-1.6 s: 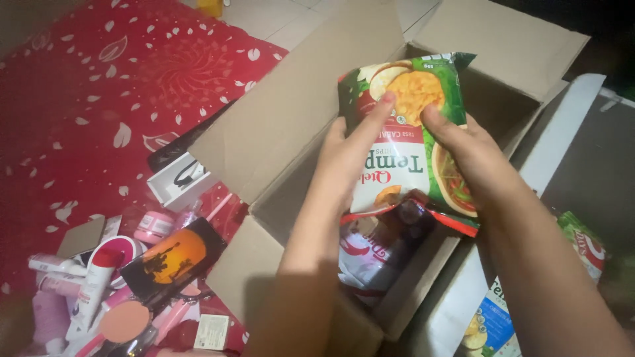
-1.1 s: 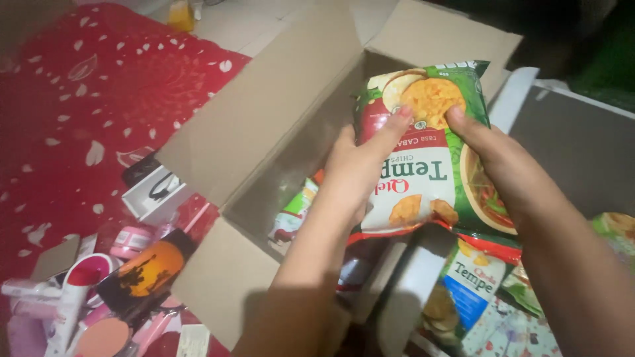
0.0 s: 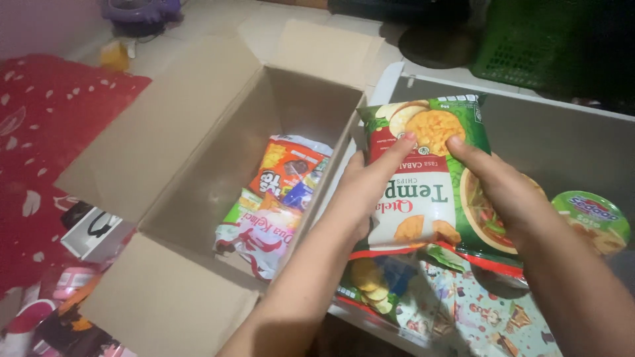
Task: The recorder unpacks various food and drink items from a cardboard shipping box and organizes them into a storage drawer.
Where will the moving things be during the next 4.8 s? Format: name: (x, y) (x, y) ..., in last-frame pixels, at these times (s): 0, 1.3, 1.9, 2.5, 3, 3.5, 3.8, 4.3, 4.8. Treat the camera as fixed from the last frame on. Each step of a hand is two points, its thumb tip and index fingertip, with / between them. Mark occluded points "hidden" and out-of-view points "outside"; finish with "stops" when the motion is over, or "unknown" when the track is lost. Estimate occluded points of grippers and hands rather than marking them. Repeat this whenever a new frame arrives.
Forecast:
green and red Qtela Tempe chips bag: (432, 180) (493, 246) (443, 271) (428, 268) (430, 273) (423, 246) (428, 206) (454, 194) (461, 253)
left hand: (408, 139)/(395, 147) (485, 211)/(471, 218) (439, 253)/(432, 256) (425, 254)/(407, 259) (438, 237)/(403, 211) (431, 222)/(412, 185) (420, 179)/(386, 169) (417, 170)/(391, 181) (418, 196)/(398, 193)
right hand: (435, 174)/(422, 180) (519, 221)/(508, 232) (460, 265)/(458, 264) (445, 271)/(446, 279) (443, 271)/(447, 281) (452, 239)/(458, 225) (479, 215)/(477, 239) (487, 193)/(465, 201) (477, 245)/(484, 234)

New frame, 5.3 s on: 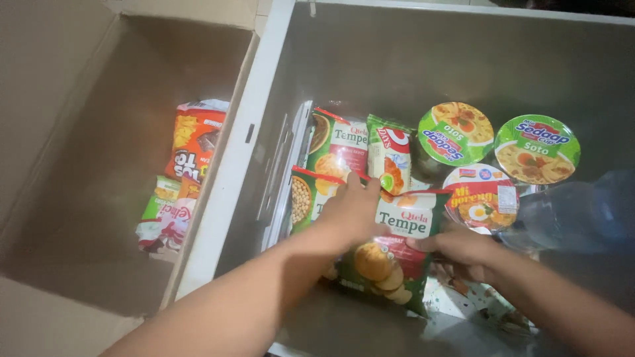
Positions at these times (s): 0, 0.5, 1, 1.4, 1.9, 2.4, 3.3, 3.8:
green and red Qtela Tempe chips bag: (389, 246) (398, 245) (396, 242) (402, 242) (394, 243) (392, 234) stops
left hand: (385, 231)/(370, 187) (378, 235)/(376, 193) (386, 256)/(399, 193) (404, 274)/(407, 197) (379, 261)/(416, 196) (390, 247)/(401, 184) (386, 251)/(394, 183) (385, 254)/(392, 184)
right hand: (410, 244)/(410, 236) (409, 241)/(433, 236) (412, 250)/(418, 213) (409, 256)/(421, 190) (397, 273)/(420, 215) (386, 267)/(404, 204) (391, 273)/(402, 190) (390, 267)/(401, 188)

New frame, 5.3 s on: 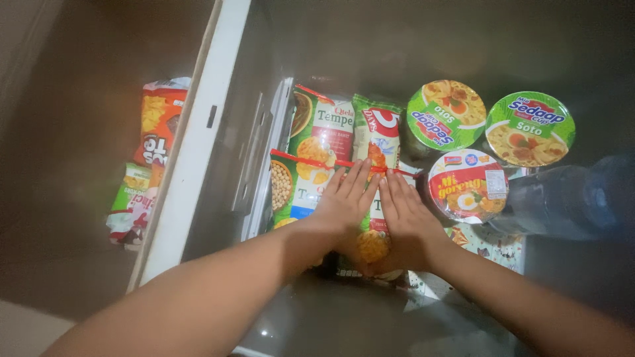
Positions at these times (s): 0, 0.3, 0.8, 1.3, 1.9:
left hand: (362, 241)/(374, 173) (364, 246)/(374, 173) (366, 249)/(375, 174) (363, 238)/(375, 175) (370, 222)/(377, 162)
right hand: (374, 255)/(386, 179) (373, 265)/(384, 179) (373, 266)/(384, 180) (370, 268)/(384, 180) (369, 248)/(389, 174)

